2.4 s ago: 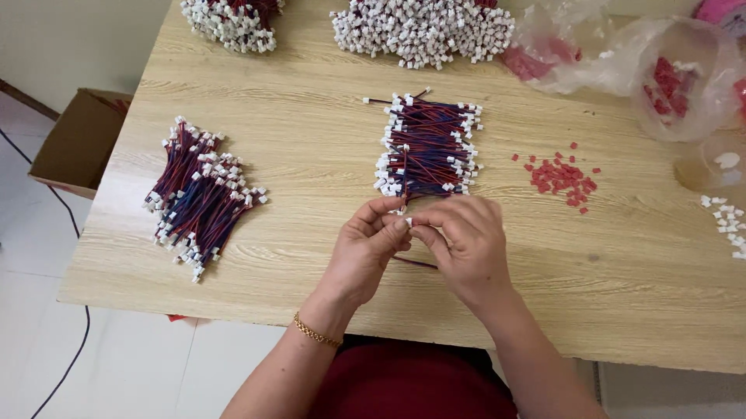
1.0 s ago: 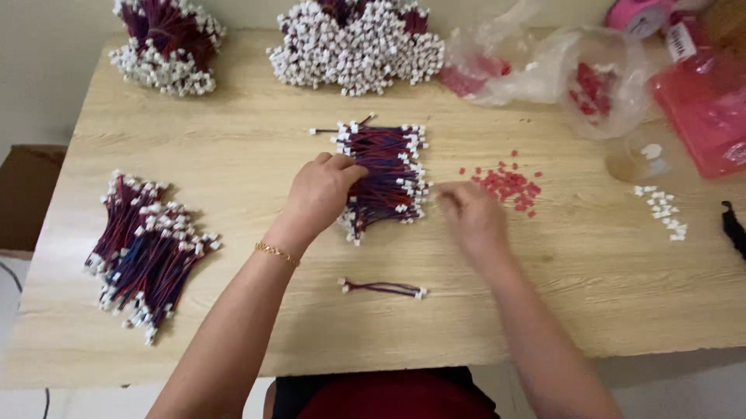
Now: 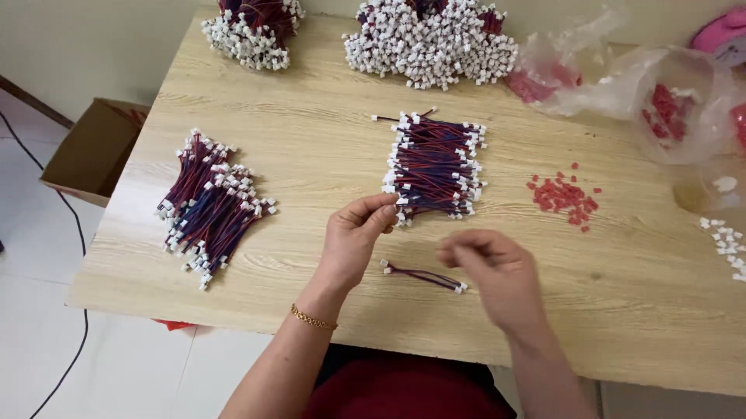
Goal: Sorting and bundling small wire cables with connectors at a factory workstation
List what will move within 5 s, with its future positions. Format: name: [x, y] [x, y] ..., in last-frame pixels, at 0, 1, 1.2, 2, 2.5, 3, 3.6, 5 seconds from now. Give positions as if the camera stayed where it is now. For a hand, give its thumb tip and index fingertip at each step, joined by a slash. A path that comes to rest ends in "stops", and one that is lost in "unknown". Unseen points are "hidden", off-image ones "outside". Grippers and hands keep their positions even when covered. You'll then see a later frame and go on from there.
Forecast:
red and blue cable with white connectors: [427, 203] [421, 215] [420, 215] [429, 226] [449, 241] [421, 217] [418, 219] [427, 257]
left hand: [392, 209]/[394, 198] [410, 239]/[405, 217] [409, 240]/[403, 216] [409, 239]/[409, 222] [409, 234]/[413, 226] [411, 237]/[407, 220] [411, 243]/[406, 222] [403, 178]/[402, 171]
right hand: [456, 250]/[454, 238] [413, 244]/[415, 231] [415, 242]/[412, 230] [419, 244]/[418, 232] [433, 240]/[437, 227] [425, 243]/[422, 232] [420, 249]/[416, 237] [583, 235]/[591, 228]

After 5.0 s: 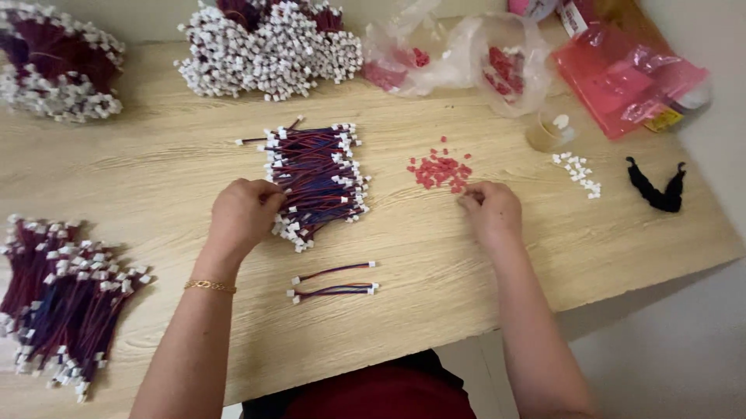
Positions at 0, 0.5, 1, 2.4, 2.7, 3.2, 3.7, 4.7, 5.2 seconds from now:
red and blue cable with white connectors: [317, 186] [302, 181] [308, 216] [321, 266] [326, 266] [337, 277] stops
red and blue cable with white connectors: hidden hidden hidden hidden hidden hidden [309, 187] [324, 227] [341, 242]
small red plastic clip: [463, 192] [453, 199] hidden [307, 275] hidden hidden hidden hidden hidden
small red plastic clip: hidden hidden hidden hidden hidden hidden [457, 187] [377, 239] [313, 281]
left hand: [281, 198]/[279, 191] [253, 192]/[252, 193] [246, 238]/[249, 230] [300, 275]/[291, 250] [304, 282]/[299, 258] [283, 195]/[281, 189] [272, 192]/[272, 189] [286, 262]/[286, 248] [300, 269]/[289, 249]
right hand: [464, 200]/[468, 191] [459, 192]/[462, 195] [325, 250]/[323, 238] [308, 279]/[301, 269] [305, 287]/[303, 277] [375, 243]/[364, 235] [464, 203]/[455, 199] [445, 203]/[451, 202] [319, 285]/[315, 271]

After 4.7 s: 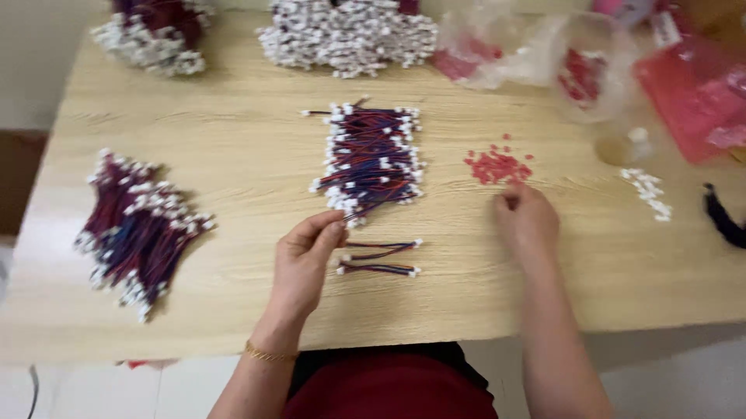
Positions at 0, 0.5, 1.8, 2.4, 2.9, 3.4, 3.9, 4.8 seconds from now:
red and blue cable with white connectors: [379, 201] [398, 215] [374, 239] [362, 223] [363, 233] [363, 235] [384, 244] [379, 257]
small red plastic clip: [429, 220] [367, 247] [369, 251] [359, 244] [361, 245] [363, 250] [366, 245] hidden
left hand: [338, 228]/[339, 215] [351, 236]/[343, 216] [364, 253]/[355, 223] [356, 247]/[347, 221] [357, 248]/[347, 220] [361, 252]/[353, 223] [357, 247]/[359, 234] [368, 273]/[367, 244]
right hand: [498, 198]/[503, 199] [372, 252]/[370, 238] [370, 257]/[370, 244] [357, 248]/[357, 241] [362, 248]/[360, 239] [363, 253]/[363, 246] [367, 251]/[366, 242] [367, 271]/[367, 267]

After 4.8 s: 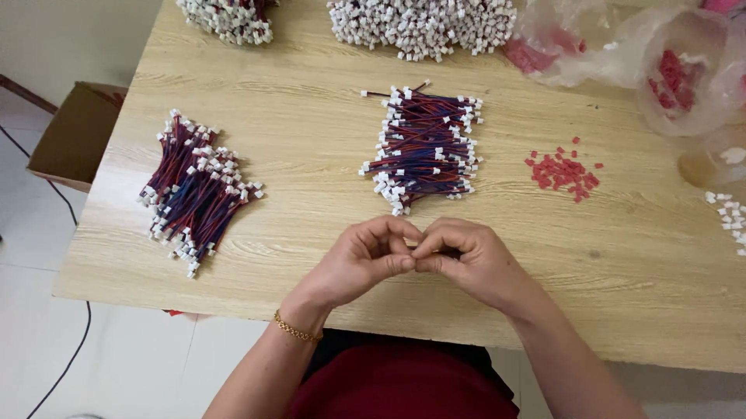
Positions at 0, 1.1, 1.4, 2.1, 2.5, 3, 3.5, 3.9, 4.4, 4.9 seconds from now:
red and blue cable with white connectors: hidden [405, 166] [404, 157] [390, 156] [385, 151] [430, 185] [436, 190] [425, 197] [426, 235] [433, 245]
small red plastic clip: hidden [561, 217] [561, 217] [561, 217] [534, 215] [489, 212] [426, 207] [422, 215] hidden hidden
left hand: [415, 262]/[417, 233] [374, 176]/[373, 167] [366, 164]/[366, 157] [351, 165]/[349, 152] [351, 165]/[350, 154] [399, 196]/[399, 182] [408, 207]/[402, 185] [415, 214]/[410, 193] [421, 248]/[420, 221] [375, 206]/[356, 195]
right hand: [415, 260]/[415, 256] [584, 216]/[577, 207] [563, 219]/[565, 208] [565, 223]/[567, 215] [555, 218]/[563, 218] [491, 223]/[495, 208] [422, 209]/[424, 200] [423, 219]/[419, 209] [422, 251]/[420, 245] [481, 220]/[475, 211]

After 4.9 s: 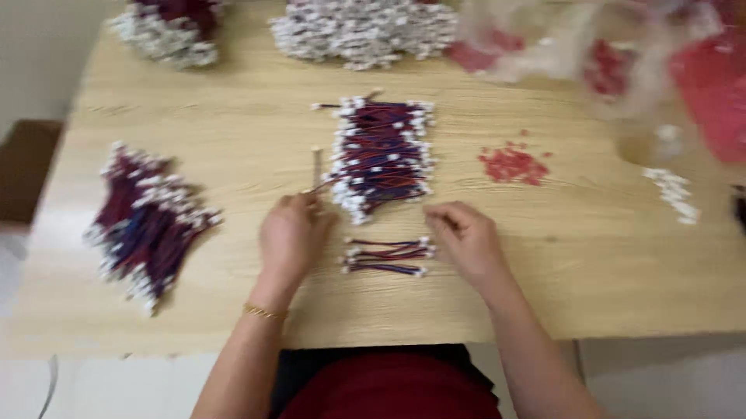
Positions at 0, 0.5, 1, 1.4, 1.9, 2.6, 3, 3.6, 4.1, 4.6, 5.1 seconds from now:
red and blue cable with white connectors: [317, 176] [311, 165] [355, 179] [380, 204] [396, 211] [366, 209] [368, 212] [366, 213] [367, 218] [371, 223] [384, 244]
left hand: [332, 219]/[312, 210] [296, 206]/[286, 201] [336, 213]/[328, 209] [354, 216]/[353, 208] [347, 216]/[352, 208] [364, 228]/[357, 207] [365, 231]/[358, 209] [362, 230]/[355, 207] [368, 237]/[362, 215] [371, 236]/[365, 215] [381, 256]/[379, 229]
right hand: [435, 221]/[428, 213] [534, 204]/[520, 192] [507, 207]/[510, 201] [477, 221]/[475, 213] [379, 241]/[378, 230] [371, 234]/[367, 223] [369, 236]/[365, 224] [370, 236]/[365, 224] [372, 242]/[372, 232] [377, 240]/[375, 232] [381, 259]/[383, 255]

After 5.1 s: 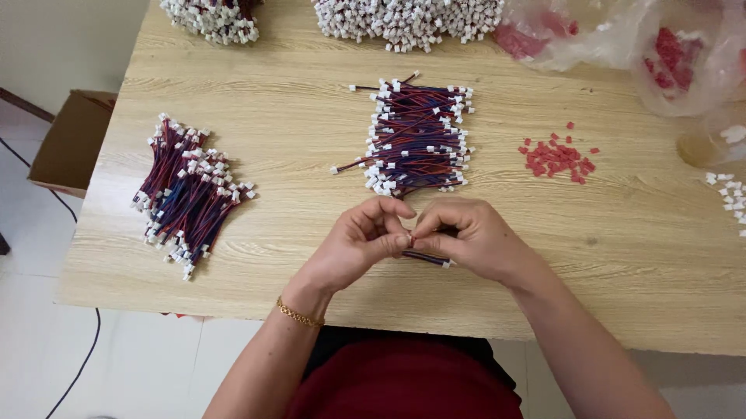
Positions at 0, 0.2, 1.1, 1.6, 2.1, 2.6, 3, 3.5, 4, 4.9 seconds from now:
red and blue cable with white connectors: [414, 228] [411, 233] [426, 240] [426, 240] [426, 240] hidden hidden hidden hidden hidden
red and blue cable with white connectors: [367, 161] [367, 161] [365, 164] [378, 174] [403, 192] [423, 207] [423, 208] [403, 195] [405, 198] [418, 237]
small red plastic clip: hidden hidden hidden hidden [544, 176] [482, 198] [407, 224] [406, 214] hidden hidden
left hand: [409, 240]/[409, 213] [404, 243]/[409, 220] [338, 182]/[332, 173] [352, 193]/[349, 186] [368, 199]/[367, 189] [389, 207]/[390, 193] [388, 211]/[389, 201] [393, 216]/[384, 192] [398, 222]/[390, 195] [368, 148]/[365, 134]
right hand: [410, 243]/[412, 239] [405, 245]/[405, 241] [565, 195]/[559, 184] [550, 185]/[546, 178] [543, 184]/[546, 180] [438, 219]/[439, 202] [411, 220]/[412, 210] [402, 218]/[401, 208] [397, 228]/[393, 216] [422, 218]/[414, 210]

